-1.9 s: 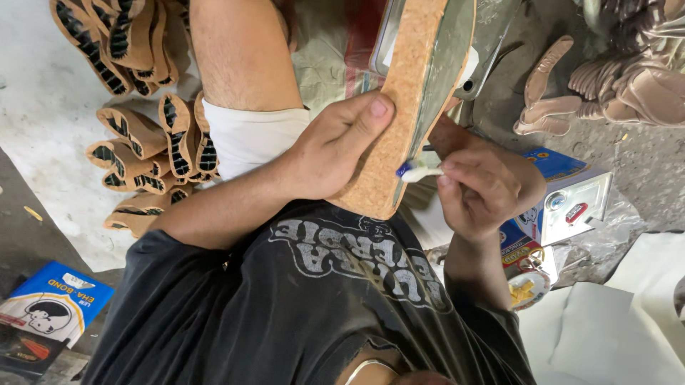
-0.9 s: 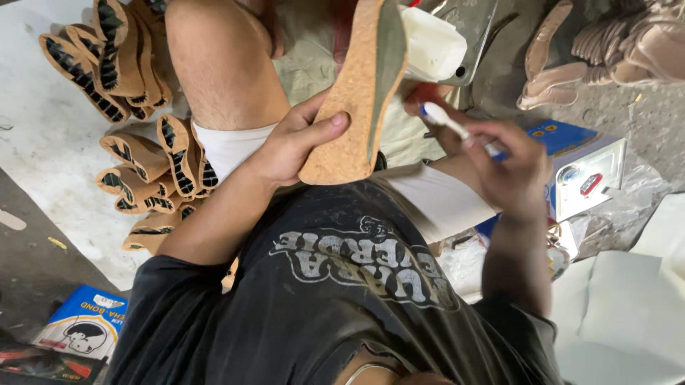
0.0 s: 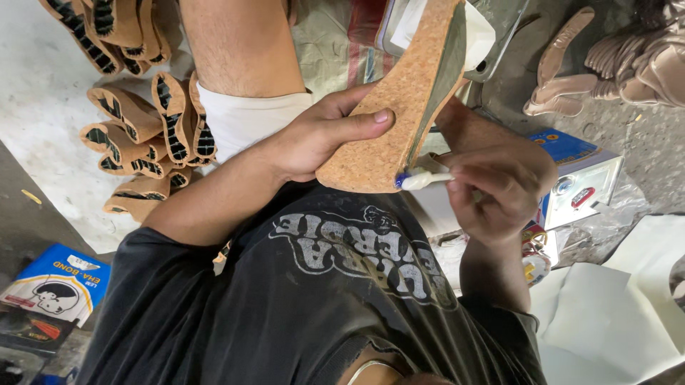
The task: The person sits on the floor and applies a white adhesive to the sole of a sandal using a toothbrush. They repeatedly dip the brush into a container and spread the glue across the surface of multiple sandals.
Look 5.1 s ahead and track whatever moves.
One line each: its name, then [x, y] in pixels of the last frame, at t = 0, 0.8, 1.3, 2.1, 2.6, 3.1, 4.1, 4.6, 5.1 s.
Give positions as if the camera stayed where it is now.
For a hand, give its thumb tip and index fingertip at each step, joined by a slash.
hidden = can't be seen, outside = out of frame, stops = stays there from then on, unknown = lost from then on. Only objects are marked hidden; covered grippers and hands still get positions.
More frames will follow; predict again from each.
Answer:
white and blue toothbrush: [447, 176] [582, 127] [546, 120] [508, 118] [512, 105] [468, 130] [489, 69] [422, 140] [426, 158]
cork wedge sandal sole: [407, 102] [410, 134] [417, 44] [401, 80] [406, 78] [412, 71] [357, 67] [394, 67] [393, 65]
left hand: [386, 118]/[407, 94] [355, 121]/[413, 124] [346, 35]/outside [393, 110]/outside [393, 82]/[417, 59] [378, 33]/[428, 38] [333, 48]/[382, 62] [374, 83]/[376, 21] [378, 83]/[374, 21]
right hand: [454, 170]/[460, 165] [528, 144]/[533, 99] [487, 130]/[497, 100] [512, 127]/[530, 122] [515, 106]/[533, 100] [471, 131]/[481, 125] [501, 82]/[497, 75] [433, 144]/[436, 132] [432, 160]/[437, 152]

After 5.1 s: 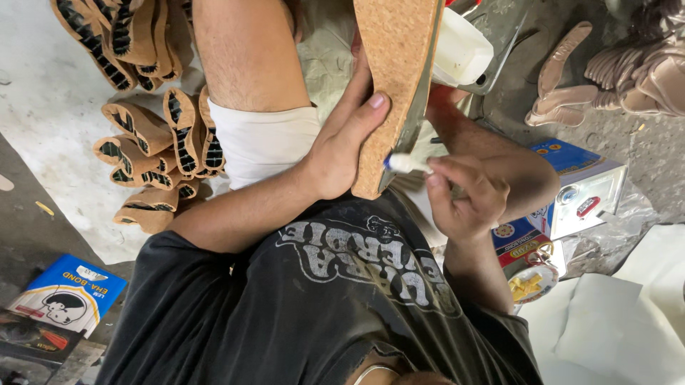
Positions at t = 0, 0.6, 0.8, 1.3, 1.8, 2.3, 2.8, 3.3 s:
white and blue toothbrush: [428, 168] [419, 167] [416, 176] [421, 171] [433, 180] [458, 119] [566, 128] [528, 99]
cork wedge sandal sole: [396, 80] [395, 86] [388, 93] [396, 121] [395, 107] [398, 112] [381, 142] outside
left hand: [382, 97]/[378, 38] [375, 81]/[399, 45] [374, 78]/[418, 71] [380, 91]/[417, 111] [366, 79]/[413, 104] [364, 89]/[414, 95] [355, 100]/[405, 152] [404, 57]/[408, 0]
right hand: [435, 170]/[439, 162] [424, 167]/[429, 161] [424, 170]/[428, 172] [431, 169]/[433, 166] [445, 177]/[444, 170] [466, 138]/[466, 140] [496, 157]/[527, 89] [462, 75]/[512, 47]

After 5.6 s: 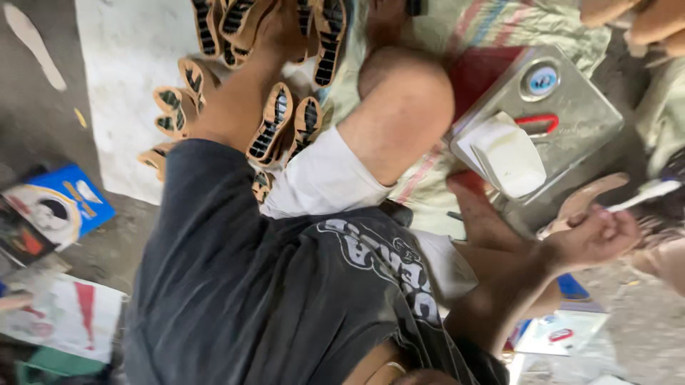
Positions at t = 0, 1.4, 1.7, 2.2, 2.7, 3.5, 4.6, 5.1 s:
white and blue toothbrush: [621, 206] [500, 216] [510, 213] [480, 239] [459, 253] [441, 275] [555, 212] [510, 266]
cork wedge sandal sole: hidden [434, 210] [444, 231] [437, 232] [427, 225] [402, 217] [419, 168] [392, 198]
left hand: [310, 36]/outside [397, 245]/[418, 212] [415, 271]/[428, 227] [408, 270]/[419, 219] [397, 249]/[415, 204] [381, 212]/[415, 185] [325, 209]/[363, 114] [372, 226]/[384, 133]
right hand: [611, 208]/[627, 202] [506, 231]/[513, 219] [511, 225]/[520, 219] [490, 242]/[497, 238] [462, 250]/[468, 247] [452, 268]/[452, 269] [517, 212]/[507, 201] [516, 276]/[535, 270]

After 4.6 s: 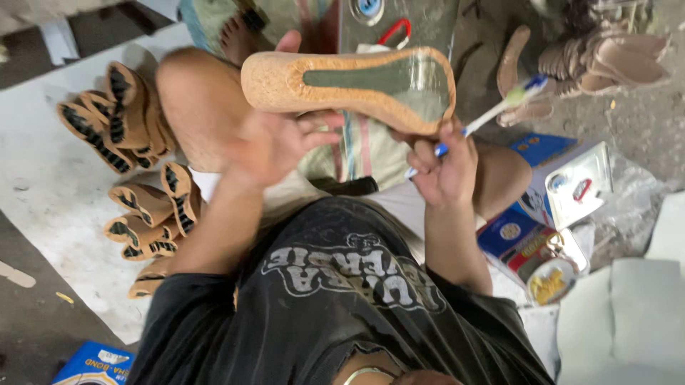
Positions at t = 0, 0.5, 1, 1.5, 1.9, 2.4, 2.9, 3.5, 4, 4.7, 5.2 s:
white and blue toothbrush: [476, 123] [438, 147] [422, 143] [429, 136] [412, 140] [406, 167] [420, 98] [400, 153] [382, 172] [375, 166] [378, 181]
cork wedge sandal sole: [351, 88] [329, 109] [337, 121] [347, 131] [340, 123] [328, 120] [317, 130] [353, 117] [343, 120] [344, 130] [349, 141]
left hand: [262, 98]/[294, 40] [310, 122]/[316, 60] [329, 144]/[334, 84] [328, 129]/[343, 89] [314, 114]/[335, 85] [276, 75]/[304, 62] [299, 118]/[340, 119] [333, 139]/[344, 98] [326, 128]/[334, 87] [324, 124]/[346, 96] [329, 124]/[363, 127]
right hand: [446, 130]/[438, 126] [444, 154]/[457, 143] [431, 144]/[438, 137] [436, 134]/[442, 127] [420, 139]/[423, 131] [415, 152]/[416, 145] [426, 97]/[425, 93] [406, 158]/[406, 147] [388, 172]/[388, 164] [381, 169]/[382, 160] [387, 175]/[383, 169]

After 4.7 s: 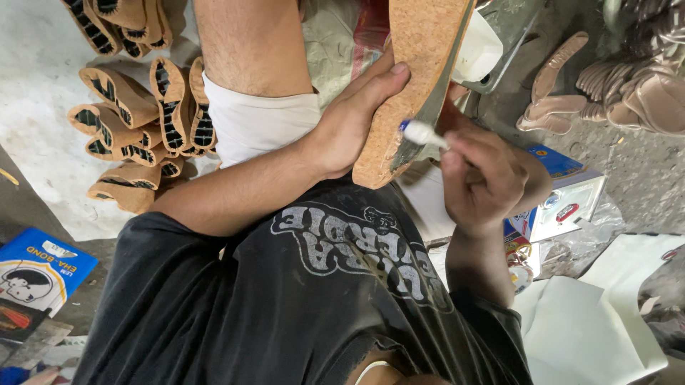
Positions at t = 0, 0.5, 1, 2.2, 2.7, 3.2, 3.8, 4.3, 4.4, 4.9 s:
white and blue toothbrush: [441, 142] [436, 159] [438, 153] [437, 163] [441, 181] [454, 180] [606, 158] [602, 135] [571, 137] [499, 106]
cork wedge sandal sole: [417, 83] [410, 97] [409, 110] [416, 115] [424, 98] [402, 92] [428, 126] outside outside outside
left hand: [401, 68]/[434, 40] [401, 69]/[430, 84] [404, 75]/[435, 95] [405, 78]/[439, 112] [396, 61]/[448, 101] [370, 51]/[436, 73] [383, 84]/[438, 131] [375, 45]/[412, 44] [415, 90]/[410, 9] [475, 25]/outside
right hand: [446, 148]/[453, 139] [447, 156]/[450, 149] [448, 155]/[448, 148] [455, 163]/[459, 163] [468, 174]/[463, 168] [475, 183]/[484, 173] [532, 159]/[585, 143] [486, 123]/[548, 121] [476, 93]/[535, 106] [448, 50]/[504, 73]

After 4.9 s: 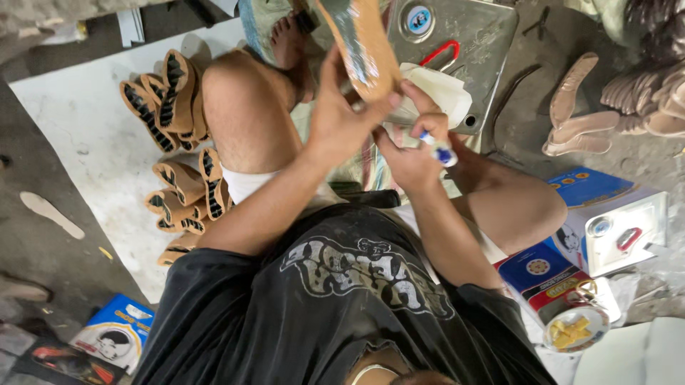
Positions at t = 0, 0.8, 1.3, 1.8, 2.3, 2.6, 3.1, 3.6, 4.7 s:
white and blue toothbrush: [433, 147] [562, 122] [566, 90] [609, 78] [520, 71] [512, 72] [527, 123] [483, 146] [458, 156]
cork wedge sandal sole: [359, 37] outside hidden hidden hidden hidden hidden hidden hidden
cork wedge sandal sole: hidden [246, 81] [256, 78] [266, 75] [266, 89] [290, 145] [425, 147] [458, 149] [410, 129]
left hand: [392, 97]/[348, 40] outside outside [285, 101]/[258, 77] [262, 130]/[256, 85] [270, 193]/[292, 139] [385, 170]/[399, 160] [422, 193]/[429, 172] [396, 163]/[410, 140]
right hand: [380, 119]/[424, 122] [511, 94]/[547, 106] [517, 78]/[545, 80] [601, 79]/[625, 66] [528, 79]/[526, 66] [523, 73]/[518, 63] [530, 132]/[531, 120] [489, 155]/[496, 147] [461, 152]/[468, 147]

